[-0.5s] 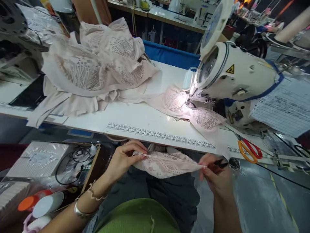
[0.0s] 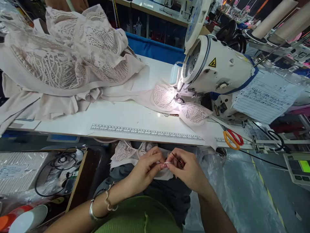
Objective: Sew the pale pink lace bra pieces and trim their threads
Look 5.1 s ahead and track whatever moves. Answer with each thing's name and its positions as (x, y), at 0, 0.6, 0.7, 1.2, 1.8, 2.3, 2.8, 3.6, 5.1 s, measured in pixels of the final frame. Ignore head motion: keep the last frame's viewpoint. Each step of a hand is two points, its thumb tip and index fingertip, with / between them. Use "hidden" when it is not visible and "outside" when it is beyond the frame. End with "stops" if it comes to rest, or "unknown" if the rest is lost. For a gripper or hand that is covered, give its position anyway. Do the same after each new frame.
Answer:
pale pink lace bra: (157, 168) (158, 170) (158, 170) (158, 170) (153, 167) (170, 183) (146, 157) (135, 154) (135, 154)
small black thread snips: (177, 161) (171, 159) (170, 159) (165, 158) (172, 172) (234, 216) (166, 152) (193, 115) (182, 112)
left hand: (167, 162)/(162, 171) (168, 160)/(165, 165) (168, 159)/(166, 165) (166, 160)/(165, 167) (161, 153)/(163, 156) (160, 186)/(169, 182) unknown
right hand: (166, 163)/(169, 166) (181, 154)/(170, 160) (177, 153)/(168, 159) (165, 159)/(166, 159) (164, 173)/(174, 179) outside/(203, 212) (171, 153)/(168, 151) (192, 114)/(189, 107) (189, 111)/(177, 106)

